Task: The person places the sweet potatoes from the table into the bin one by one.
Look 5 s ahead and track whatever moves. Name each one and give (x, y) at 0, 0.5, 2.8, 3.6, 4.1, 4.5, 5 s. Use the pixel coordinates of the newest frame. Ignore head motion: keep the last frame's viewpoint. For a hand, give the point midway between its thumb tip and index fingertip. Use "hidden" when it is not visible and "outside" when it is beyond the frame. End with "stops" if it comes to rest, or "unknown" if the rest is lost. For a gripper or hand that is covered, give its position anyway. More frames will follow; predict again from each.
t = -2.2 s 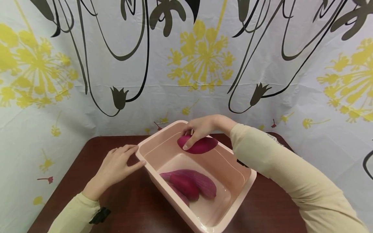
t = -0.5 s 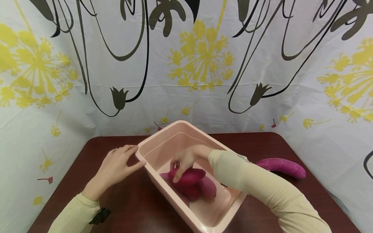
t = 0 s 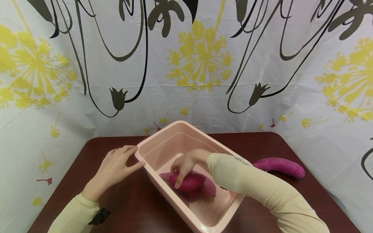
small red sweet potato: (188, 183) (187, 185) (193, 201) stops
right hand: (179, 183) (179, 185) (184, 170) (194, 153) (209, 142) (223, 134) (239, 131)

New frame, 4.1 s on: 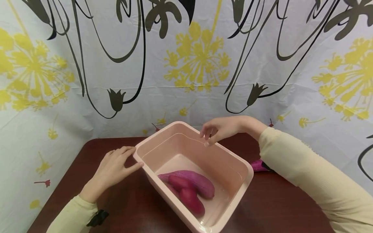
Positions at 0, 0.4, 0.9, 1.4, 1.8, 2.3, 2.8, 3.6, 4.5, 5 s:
large long purple sweet potato: (260, 166) (260, 166) (260, 166) (260, 166) (260, 166) (260, 166) (260, 166) (260, 166) (273, 164) (272, 164)
right hand: (207, 142) (221, 134) (237, 131) (248, 133) (255, 139) (259, 145) (262, 149) (269, 156) (273, 159) (274, 160)

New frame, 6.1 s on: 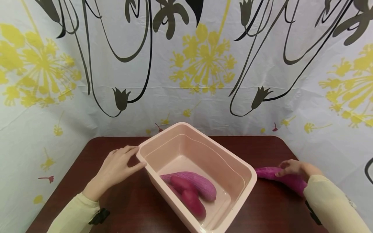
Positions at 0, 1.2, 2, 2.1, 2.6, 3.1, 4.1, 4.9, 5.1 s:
large long purple sweet potato: (284, 177) (283, 186) (281, 187) (281, 187) (280, 183) (285, 171) (285, 145) (270, 131) (265, 129)
right hand: (282, 171) (280, 178) (279, 177) (278, 177) (278, 175) (284, 164) (284, 138) (269, 124) (264, 123)

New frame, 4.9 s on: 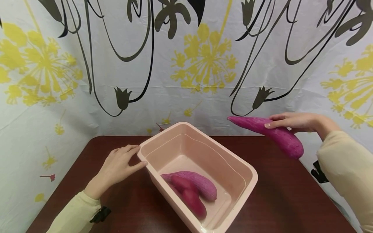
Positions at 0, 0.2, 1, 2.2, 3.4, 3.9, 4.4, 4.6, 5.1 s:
large long purple sweet potato: (271, 131) (267, 129) (244, 124) (205, 134) (193, 149) (192, 162) (192, 170) (192, 172) (192, 174)
right hand: (270, 125) (266, 123) (242, 116) (201, 129) (189, 147) (189, 159) (189, 167) (190, 170) (191, 171)

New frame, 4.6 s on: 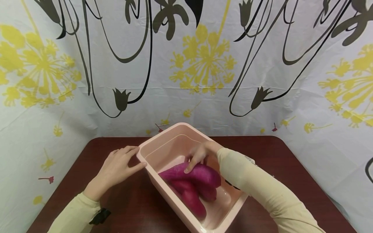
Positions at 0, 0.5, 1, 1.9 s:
right hand: (189, 170) (190, 172) (190, 172) (188, 146)

